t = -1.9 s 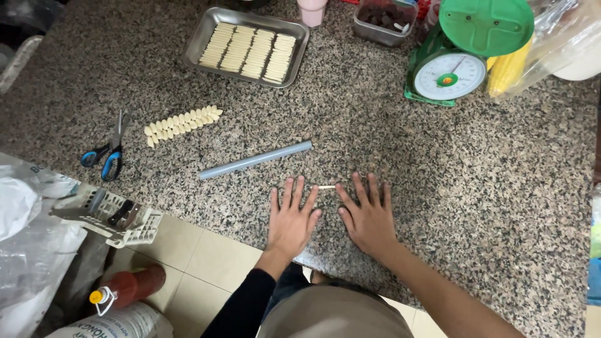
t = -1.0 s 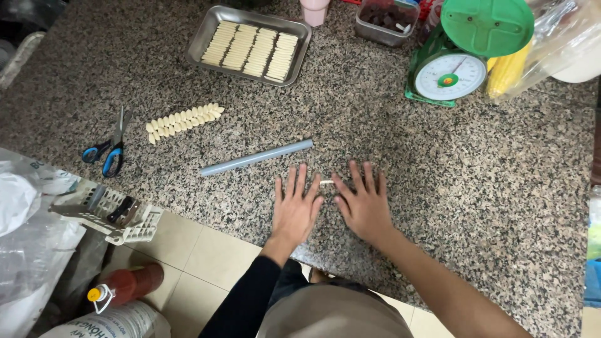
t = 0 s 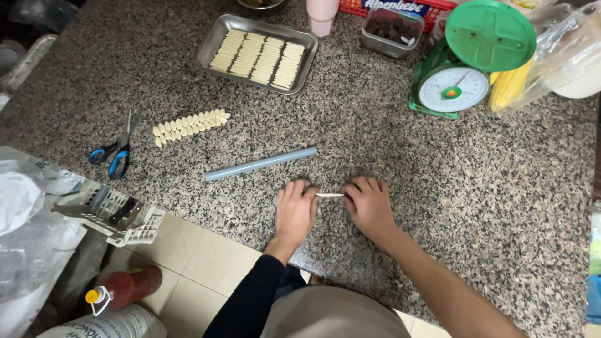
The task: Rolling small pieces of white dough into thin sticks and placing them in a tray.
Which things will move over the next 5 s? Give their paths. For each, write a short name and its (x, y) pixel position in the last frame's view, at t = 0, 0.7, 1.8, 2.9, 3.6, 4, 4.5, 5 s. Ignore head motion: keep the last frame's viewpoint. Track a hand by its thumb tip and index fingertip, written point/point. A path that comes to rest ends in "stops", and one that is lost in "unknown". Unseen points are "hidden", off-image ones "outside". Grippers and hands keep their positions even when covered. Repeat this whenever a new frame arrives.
small piece of white dough: (330, 195) (293, 129) (279, 75) hidden hidden hidden hidden hidden
small piece of white dough: hidden hidden hidden hidden hidden (143, 138) (163, 136) (257, 139)
left hand: (316, 198)/(316, 189) (279, 131)/(279, 127) (268, 74)/(268, 74) (171, 82)/(177, 77) (151, 143)/(144, 139) (131, 138)/(131, 136) (152, 138)/(157, 136) (250, 141)/(253, 141)
right hand: (344, 200)/(345, 190) (308, 133)/(311, 128) (290, 80)/(290, 75) (246, 73)/(243, 69) (164, 136)/(156, 127) (170, 149)/(152, 136) (159, 138)/(160, 134) (256, 141)/(257, 138)

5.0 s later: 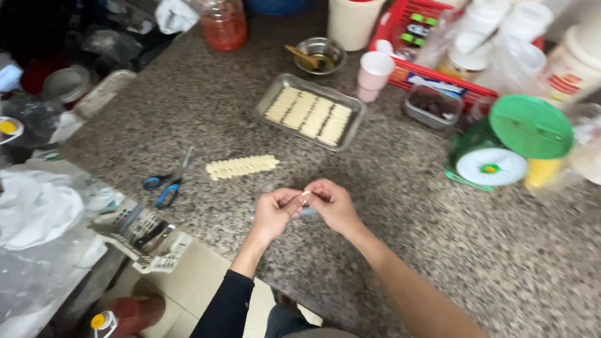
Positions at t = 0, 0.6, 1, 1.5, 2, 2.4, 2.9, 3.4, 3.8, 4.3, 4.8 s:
gray-blue rolling pin: (308, 211) (308, 211) (308, 211) (308, 211) (306, 213) (349, 230) (355, 221) (354, 214) (349, 218) (356, 216) (360, 221)
small piece of white dough: (306, 193) (333, 217) (350, 232) stops
left hand: (304, 197)/(306, 197) (349, 229)/(353, 221) (351, 245)/(352, 229) (351, 244)/(349, 224) (303, 218)/(301, 202) (344, 235)/(348, 218) (348, 218)/(339, 198) (349, 203)/(342, 182) (335, 226)/(338, 207) (344, 204)/(336, 188) (344, 222)/(341, 200)
right hand: (306, 197)/(307, 193) (374, 231)/(370, 221) (362, 253)/(358, 228) (362, 249)/(364, 225) (369, 238)/(376, 209) (368, 235)/(365, 222) (368, 215)/(370, 200) (364, 199)/(367, 178) (364, 225)/(363, 213) (362, 198)/(365, 188) (365, 216)/(366, 198)

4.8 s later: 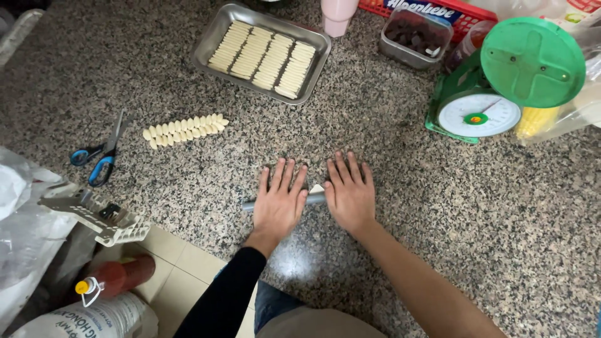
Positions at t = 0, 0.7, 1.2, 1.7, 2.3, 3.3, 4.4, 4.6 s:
gray-blue rolling pin: (308, 199) (276, 218) (242, 162) stops
left hand: (305, 191)/(303, 166) (275, 210)/(277, 193) (315, 229)/(318, 206) (319, 214)/(314, 190) (317, 216)/(312, 194) (316, 222)/(311, 200) (317, 227)/(311, 206) (317, 229)/(311, 207)
right hand: (329, 183)/(331, 162) (336, 202)/(342, 177) (331, 229)/(324, 205) (331, 214)/(328, 200) (324, 217)/(322, 197) (324, 224)/(323, 204) (323, 227)/(324, 206) (323, 229)/(323, 207)

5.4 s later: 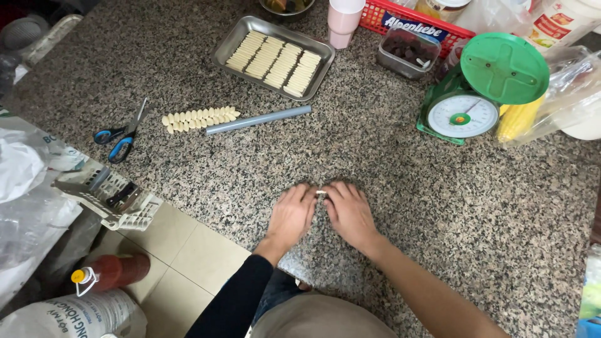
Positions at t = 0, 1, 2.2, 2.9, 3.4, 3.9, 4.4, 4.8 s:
small piece of white dough: (320, 192) (319, 184) (324, 189) (327, 193) (326, 194) (328, 191) (325, 190) (300, 138)
left hand: (314, 201)/(312, 190) (319, 194)/(313, 171) (322, 204)/(318, 179) (327, 215)/(323, 189) (320, 213)/(317, 189) (315, 205)/(313, 182) (314, 190)/(314, 188) (287, 136)/(288, 134)
right hand: (327, 203)/(325, 191) (323, 200)/(325, 176) (327, 206)/(327, 182) (330, 218)/(334, 190) (333, 215)/(334, 190) (337, 209)/(342, 185) (338, 192)/(339, 188) (313, 144)/(316, 139)

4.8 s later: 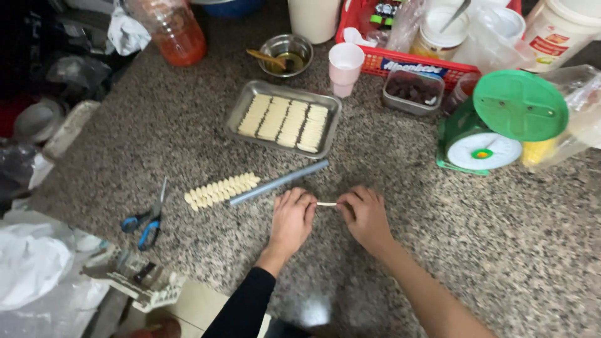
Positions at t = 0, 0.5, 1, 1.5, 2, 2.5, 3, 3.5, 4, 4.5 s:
small piece of white dough: (326, 204) (303, 141) (303, 139) (299, 137) hidden hidden hidden hidden hidden hidden
small piece of white dough: hidden hidden hidden hidden hidden (189, 199) (195, 210) (290, 211) (335, 226) (336, 225)
left hand: (313, 205)/(314, 203) (293, 136)/(293, 135) (295, 132)/(295, 133) (286, 126)/(289, 126) (176, 185)/(178, 178) (181, 202)/(180, 194) (181, 218)/(182, 214) (285, 214)/(284, 203) (330, 227)/(332, 217) (334, 241)/(330, 223)
right hand: (339, 208)/(341, 202) (316, 142)/(317, 138) (316, 140)/(316, 134) (313, 135)/(314, 130) (234, 165)/(230, 157) (202, 215)/(186, 200) (197, 207)/(194, 197) (291, 209)/(288, 199) (350, 226)/(346, 215) (347, 247)/(339, 227)

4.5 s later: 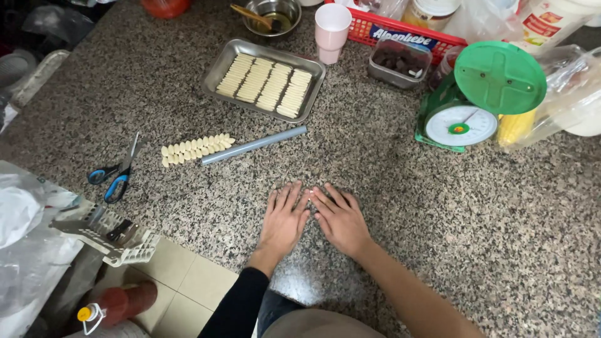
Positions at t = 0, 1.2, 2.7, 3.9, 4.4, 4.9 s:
gray-blue rolling pin: (254, 146) (287, 183) (313, 184) (313, 197) (287, 191) (271, 185)
left hand: (306, 210)/(304, 192) (270, 196)/(276, 176) (306, 165)/(295, 143) (298, 191)/(298, 169) (275, 209)/(275, 195) (305, 216)/(306, 194)
right hand: (318, 216)/(312, 196) (326, 192)/(333, 161) (324, 162)/(333, 139) (330, 187)/(334, 166) (332, 201)/(335, 182) (319, 215)/(317, 196)

